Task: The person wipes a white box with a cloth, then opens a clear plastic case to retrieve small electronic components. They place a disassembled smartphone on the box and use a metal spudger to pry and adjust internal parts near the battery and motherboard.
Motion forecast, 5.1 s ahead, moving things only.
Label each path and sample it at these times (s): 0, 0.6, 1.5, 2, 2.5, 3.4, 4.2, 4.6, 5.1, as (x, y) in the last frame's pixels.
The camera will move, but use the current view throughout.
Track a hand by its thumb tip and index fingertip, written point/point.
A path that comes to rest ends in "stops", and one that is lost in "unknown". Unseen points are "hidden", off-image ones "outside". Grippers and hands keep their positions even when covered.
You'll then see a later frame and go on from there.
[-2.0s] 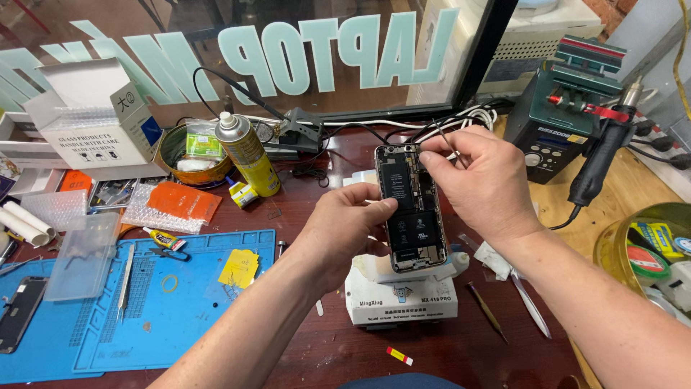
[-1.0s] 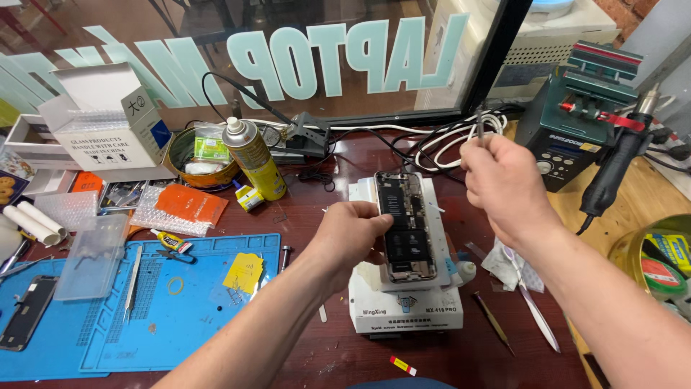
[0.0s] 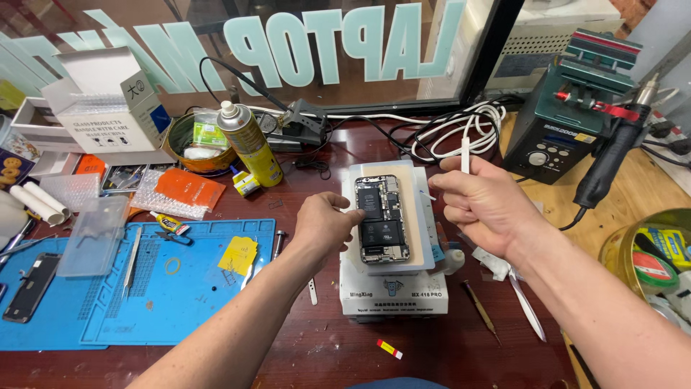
opened smartphone with exposed battery: (381, 219) (395, 216) stops
flat metal spudger: (465, 164) (220, 185) (127, 223) (116, 221) (113, 207) (129, 206) (132, 218) (138, 206) (190, 173)
left hand: (361, 215)/(346, 207) (159, 250)/(148, 245) (101, 262)/(81, 232) (100, 268)/(79, 234) (94, 250)/(83, 226) (105, 262)/(85, 234) (106, 264)/(83, 233) (110, 265)/(83, 236) (185, 206)/(205, 212)
right hand: (439, 180)/(446, 167) (204, 207)/(210, 197) (118, 238)/(122, 234) (111, 235)/(116, 235) (98, 222)/(103, 216) (120, 213)/(123, 223) (119, 228)/(123, 230) (132, 195)/(131, 214) (183, 171)/(187, 187)

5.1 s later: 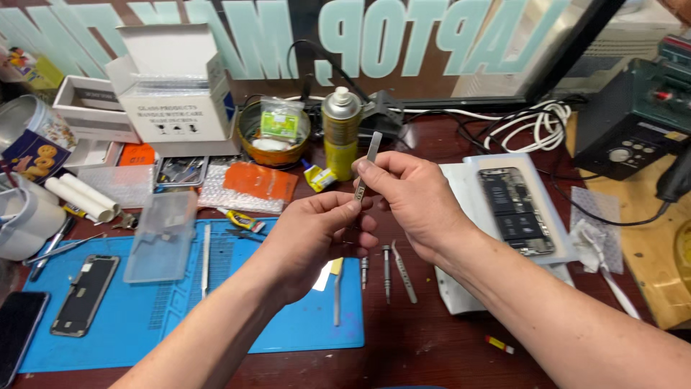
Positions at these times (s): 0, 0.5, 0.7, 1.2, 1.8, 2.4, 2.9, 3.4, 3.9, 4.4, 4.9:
opened smartphone with exposed battery: (515, 211) (515, 211) (515, 211) (515, 211) (515, 211) (511, 212) (516, 200) (498, 214) (510, 221) (512, 218) (517, 218)
flat metal spudger: (367, 168) (607, 165) (623, 161) (585, 168) (584, 190) (585, 197) (606, 182) (615, 180) (593, 170) (560, 171) (564, 186)
left hand: (354, 203)/(370, 209) (571, 195)/(567, 206) (582, 178)/(574, 185) (567, 160)/(545, 162) (499, 219)/(485, 216) (516, 232)/(504, 238) (515, 211)/(521, 216) (485, 180)/(480, 188) (518, 219)/(468, 176) (531, 241)/(470, 191) (541, 240)/(481, 193)
right hand: (363, 164)/(359, 183) (606, 155)/(596, 177) (654, 148)/(639, 155) (594, 204)/(582, 196) (569, 199)/(565, 213) (571, 210)/(568, 220) (589, 193)/(578, 201) (605, 183)/(597, 192) (580, 181)/(567, 181) (550, 185)/(541, 183) (558, 194)/(550, 188)

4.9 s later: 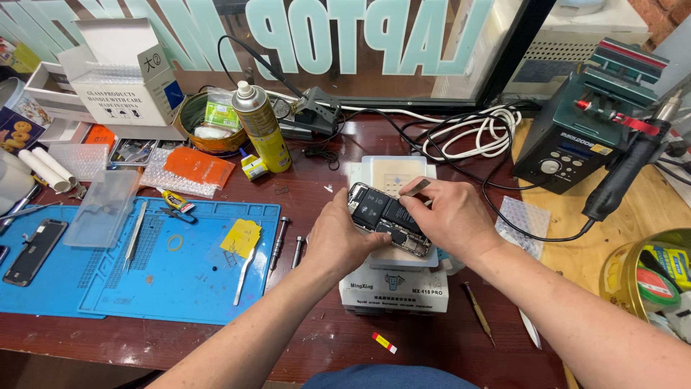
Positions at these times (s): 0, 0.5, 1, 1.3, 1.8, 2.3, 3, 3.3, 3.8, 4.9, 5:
flat metal spudger: (416, 189) (423, 169) (421, 170) (421, 170) (411, 164) (400, 164) (394, 157) (398, 159) (387, 160) stops
right hand: (406, 197)/(406, 191) (407, 187)/(410, 183) (407, 184)/(413, 185) (405, 181)/(411, 183) (399, 176)/(402, 175) (387, 178)/(393, 175) (381, 173)/(386, 174) stops

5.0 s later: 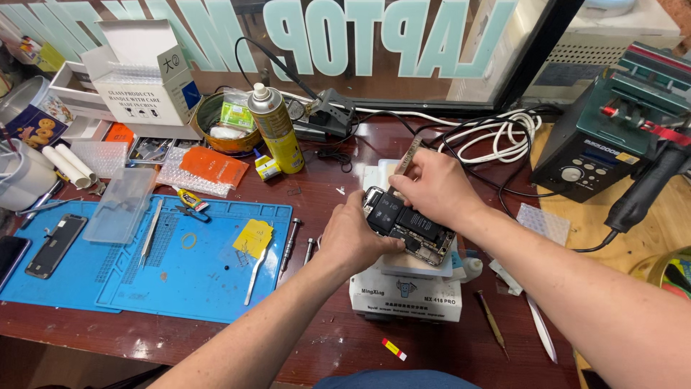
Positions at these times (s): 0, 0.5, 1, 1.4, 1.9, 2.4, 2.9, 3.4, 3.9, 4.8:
opened smartphone with exposed battery: (409, 226) (405, 224) (400, 224) (394, 211) (413, 176) (395, 190) (396, 184) (375, 179) stops
flat metal spudger: (405, 162) (499, 181) (479, 219) (475, 236) (481, 190) (455, 175) (442, 183) (504, 195) (424, 198) (450, 211)
left hand: (402, 250)/(360, 194) (364, 204)/(348, 193) (352, 203)/(364, 201) (346, 200)/(354, 198) (366, 201)/(379, 194) (372, 197)/(391, 198) (375, 204)/(387, 203) (362, 194)/(367, 195) (340, 140)/(399, 157) (341, 143)/(373, 153)
right hand: (396, 179)/(402, 179) (480, 201)/(471, 195) (457, 227)/(455, 232) (455, 243)/(451, 240) (477, 170)/(471, 189) (440, 176)/(429, 188) (417, 199)/(410, 196) (476, 196)/(468, 200) (403, 207)/(393, 207) (431, 206)/(430, 206)

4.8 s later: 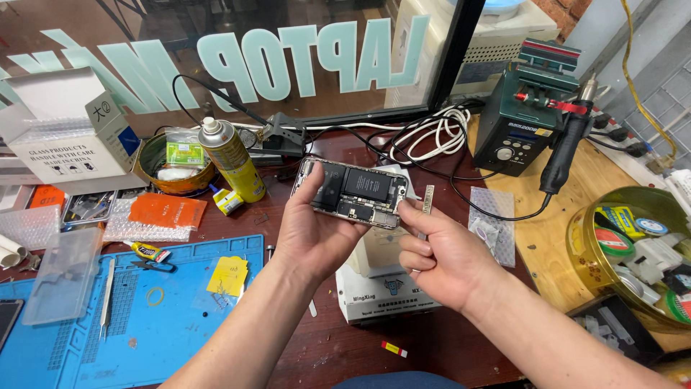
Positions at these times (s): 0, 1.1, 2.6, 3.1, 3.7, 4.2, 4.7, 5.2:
opened smartphone with exposed battery: (351, 193) (352, 194) (342, 209) (343, 208) (339, 208) (336, 202) stops
flat metal spudger: (426, 207) (427, 210) (409, 178) (399, 194) (405, 168) (396, 163) (393, 173) (402, 157)
left hand: (316, 164)/(346, 168) (330, 166)/(345, 171) (345, 199)/(357, 191) (351, 199)/(353, 189) (350, 199)/(354, 190) (348, 194)/(361, 184) (334, 178)/(347, 176) (340, 175)/(347, 174)
right hand: (409, 206)/(408, 206) (407, 210)/(410, 214) (393, 179)/(382, 176) (384, 197)/(380, 189) (384, 171)/(378, 177) (379, 168)/(375, 170) (371, 177)/(366, 176) (386, 158)/(376, 166)

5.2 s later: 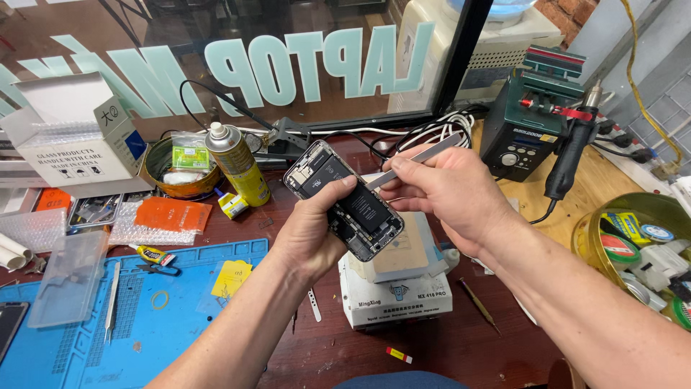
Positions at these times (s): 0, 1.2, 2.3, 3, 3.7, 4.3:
flat metal spudger: (413, 161) (411, 163) (428, 173) (436, 174) (431, 181) (430, 185)
left hand: (351, 179)/(358, 178) (354, 178)/(360, 177) (347, 172)/(349, 171) (332, 168)/(337, 172) (333, 170)/(338, 174) (328, 167)/(340, 170)
right hand: (398, 162)/(387, 169) (402, 164)/(391, 170) (408, 174)/(397, 173) (416, 172)/(410, 173) (429, 174)/(422, 174) (425, 177)/(418, 175)

